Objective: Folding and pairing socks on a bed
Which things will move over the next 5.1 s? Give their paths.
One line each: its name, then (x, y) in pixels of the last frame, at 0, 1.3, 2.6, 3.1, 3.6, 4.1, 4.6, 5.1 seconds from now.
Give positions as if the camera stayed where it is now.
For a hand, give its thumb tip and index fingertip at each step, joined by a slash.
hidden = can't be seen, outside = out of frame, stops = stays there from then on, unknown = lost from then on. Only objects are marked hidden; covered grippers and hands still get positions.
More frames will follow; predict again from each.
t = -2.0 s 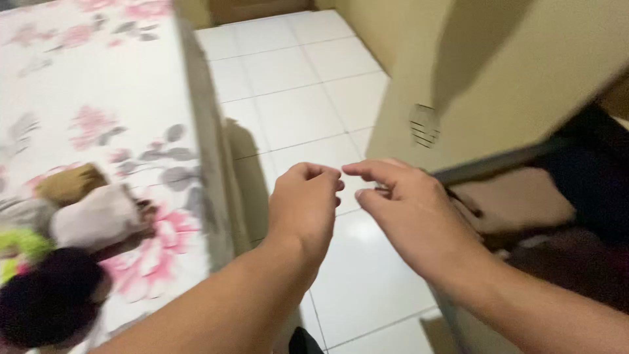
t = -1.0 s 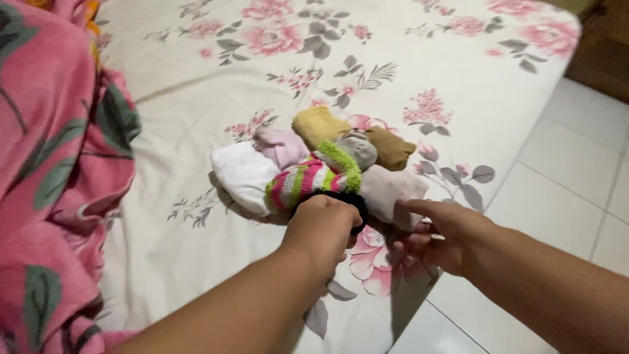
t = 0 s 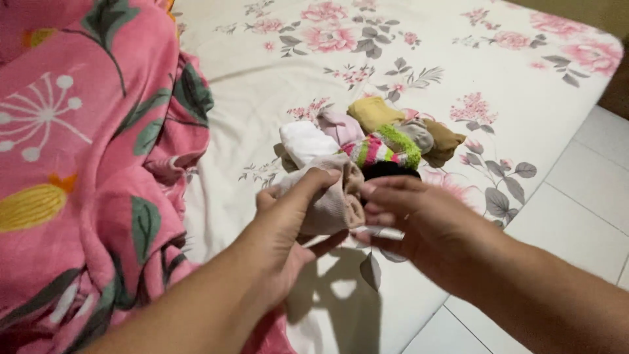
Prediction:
pale pinkish-beige sock bundle: (324, 197) (356, 224) (351, 194) (351, 218) (351, 199) (352, 229) (359, 226) (365, 226)
left hand: (332, 176)/(295, 185) (354, 194)/(348, 204) (357, 171)/(341, 177) (360, 175)/(378, 194) (349, 171)/(365, 196) (359, 181)/(374, 212) (362, 184)/(381, 215) (375, 190)/(359, 199)
right hand: (369, 181)/(361, 190) (348, 201)/(360, 202) (351, 183)/(353, 184) (353, 191)/(361, 186) (355, 167)/(364, 185) (347, 185)/(367, 199) (357, 204)/(364, 201) (364, 204)/(378, 202)

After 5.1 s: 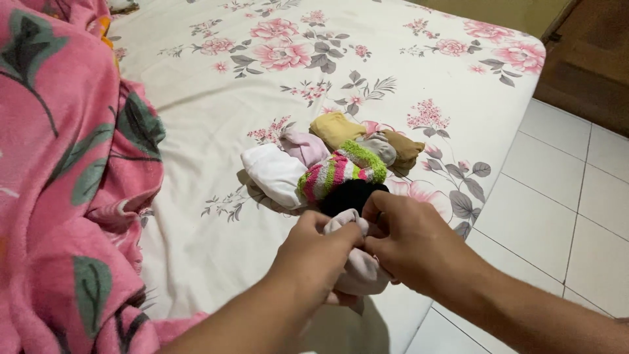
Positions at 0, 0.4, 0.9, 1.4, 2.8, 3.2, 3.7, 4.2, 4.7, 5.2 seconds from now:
pale pinkish-beige sock bundle: (358, 258) (339, 247) (316, 242) (316, 250) (318, 238) (323, 231) (332, 241) (326, 250) (299, 256) (292, 252)
pink, green and white striped fuzzy socks: (339, 172) (339, 172) (339, 172) (339, 172) (339, 172) (339, 172) (339, 172) (339, 172) (339, 172) (294, 167)
left hand: (362, 219)/(346, 227) (344, 218)/(315, 213) (314, 219)/(323, 226) (317, 223)/(333, 237) (296, 191)/(326, 222) (294, 181)/(323, 215) (324, 187)/(336, 221) (326, 220)/(306, 237) (301, 227)/(304, 248) (293, 163)/(262, 165)
right hand: (353, 235)/(367, 230) (348, 232)/(360, 236) (335, 249)/(328, 239) (336, 254)/(325, 239) (335, 260)/(323, 220) (358, 196)/(354, 212) (344, 211)/(362, 232) (334, 227)/(347, 237) (354, 176)/(350, 181) (338, 132)/(317, 122)

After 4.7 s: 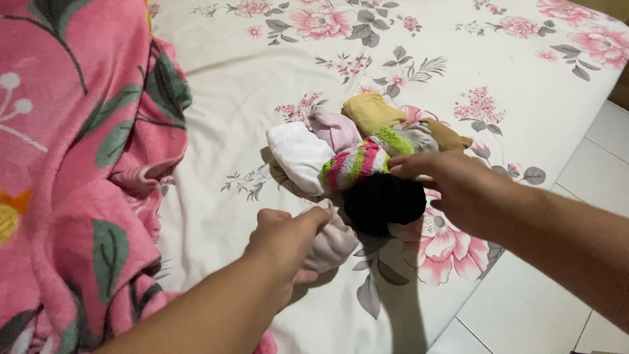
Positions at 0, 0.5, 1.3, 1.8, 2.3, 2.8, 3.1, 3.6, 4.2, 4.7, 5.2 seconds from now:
pink, green and white striped fuzzy socks: (364, 159) (335, 148) (354, 217) (362, 215) (346, 212) (366, 206) (372, 215) (386, 228) (382, 247) (367, 220) (383, 252)
left hand: (333, 212)/(333, 233) (335, 144)/(298, 142) (353, 184)/(361, 209) (365, 177)/(365, 198) (348, 151)/(344, 180) (372, 149)/(391, 168) (367, 165)/(367, 188) (352, 194)/(367, 209) (368, 212)/(389, 227) (346, 191)/(346, 196) (381, 228)/(390, 240)
right hand: (394, 164)/(388, 169) (388, 114)/(365, 101) (379, 196)/(372, 209) (396, 184)/(391, 191) (352, 201)/(357, 202) (387, 163)/(371, 164) (387, 176)/(384, 180) (389, 185)/(382, 190) (370, 200)/(368, 208) (396, 186)/(364, 206) (384, 192)/(382, 205)

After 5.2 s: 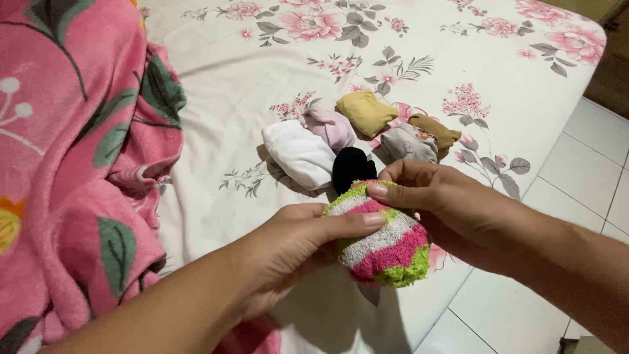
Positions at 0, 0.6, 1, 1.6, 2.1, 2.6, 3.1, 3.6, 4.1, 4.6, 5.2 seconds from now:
pink, green and white striped fuzzy socks: (378, 234) (344, 216) (290, 175) (273, 213) (249, 204) stops
black sock bundle: (353, 168) (353, 168) (353, 168) (351, 174) (346, 178) (346, 188) (357, 202) (361, 198) (345, 193) (343, 194) (352, 194)
left hand: (375, 214)/(384, 227) (339, 175)/(347, 191) (284, 146)/(258, 154) (265, 180)/(238, 178) (342, 161)/(339, 169) (339, 175)/(336, 181) (352, 185)/(346, 189) (383, 226)/(350, 172) (358, 187)/(346, 174) (364, 190)/(349, 183) (351, 166)/(357, 187)
right hand: (377, 181)/(376, 195) (361, 194)/(354, 187) (396, 176)/(387, 181) (353, 199)/(351, 193) (361, 172)/(355, 179) (368, 188)/(370, 173) (376, 187)/(370, 197) (373, 176)/(365, 194) (382, 172)/(359, 169) (380, 189)/(357, 175) (373, 176)/(379, 192)

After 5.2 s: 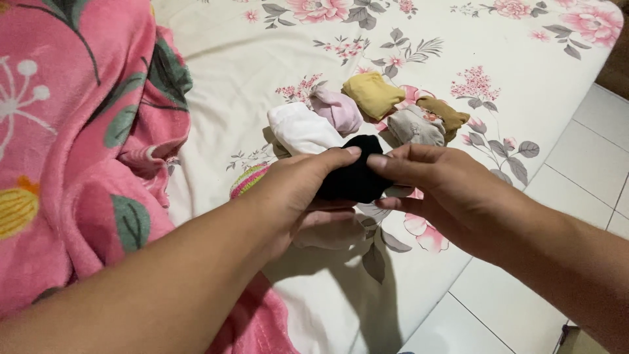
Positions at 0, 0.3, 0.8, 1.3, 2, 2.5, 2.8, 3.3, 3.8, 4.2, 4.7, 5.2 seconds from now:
black sock bundle: (356, 172) (361, 170) (338, 169) (367, 164) (349, 170) (352, 182) (351, 178) (351, 171) (350, 164) (363, 168) stops
black sock bundle: (405, 151) (405, 151) (405, 151) (405, 151) (405, 168) (392, 167) (389, 171) (323, 166) (313, 162) (324, 166) (317, 158) (317, 158)
light grey sock bundle: (416, 128) (416, 128) (416, 128) (416, 128) (416, 128) (416, 128) (416, 128) (416, 128) (416, 128) (416, 128) (417, 130) (401, 146)
left hand: (355, 145)/(361, 169) (358, 143)/(367, 165) (346, 148)/(345, 159) (387, 154)/(371, 156) (347, 184)/(344, 153) (396, 141)/(402, 162) (380, 140)/(397, 152) (285, 158)/(247, 155) (322, 174)/(291, 160) (328, 179)/(301, 163) (375, 147)/(364, 122) (377, 127)/(365, 131)
right hand: (377, 157)/(383, 173) (386, 148)/(378, 165) (357, 174)/(340, 169) (382, 161)/(375, 179) (414, 183)/(410, 170) (418, 145)/(399, 165) (424, 149)/(420, 171) (341, 168)/(335, 156) (346, 190)/(361, 188) (374, 182)/(357, 171) (423, 150)/(413, 148) (419, 119)/(408, 125)

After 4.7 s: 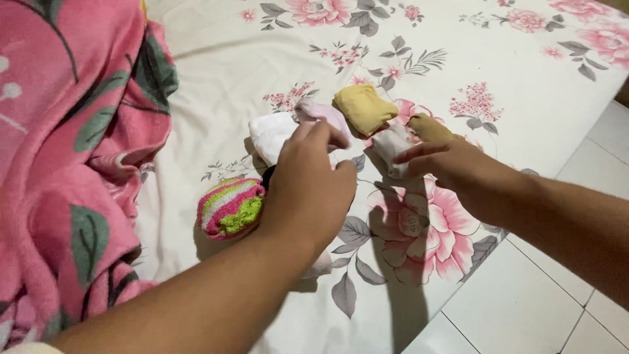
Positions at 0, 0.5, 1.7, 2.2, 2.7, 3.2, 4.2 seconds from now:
light grey sock bundle: (395, 149) (365, 172) (318, 237) (339, 197) (336, 202) (306, 230) (340, 232)
left hand: (345, 166)/(336, 139) (349, 145)/(342, 146) (316, 180)/(338, 190) (300, 151)/(328, 162) (323, 183)/(331, 173) (301, 192)/(323, 202) (338, 204)/(338, 204)
right hand: (403, 170)/(396, 165) (394, 140)/(383, 145) (337, 210)/(320, 194) (353, 151)/(328, 168) (376, 168)/(359, 185) (335, 184)/(329, 203) (349, 205)/(344, 205)

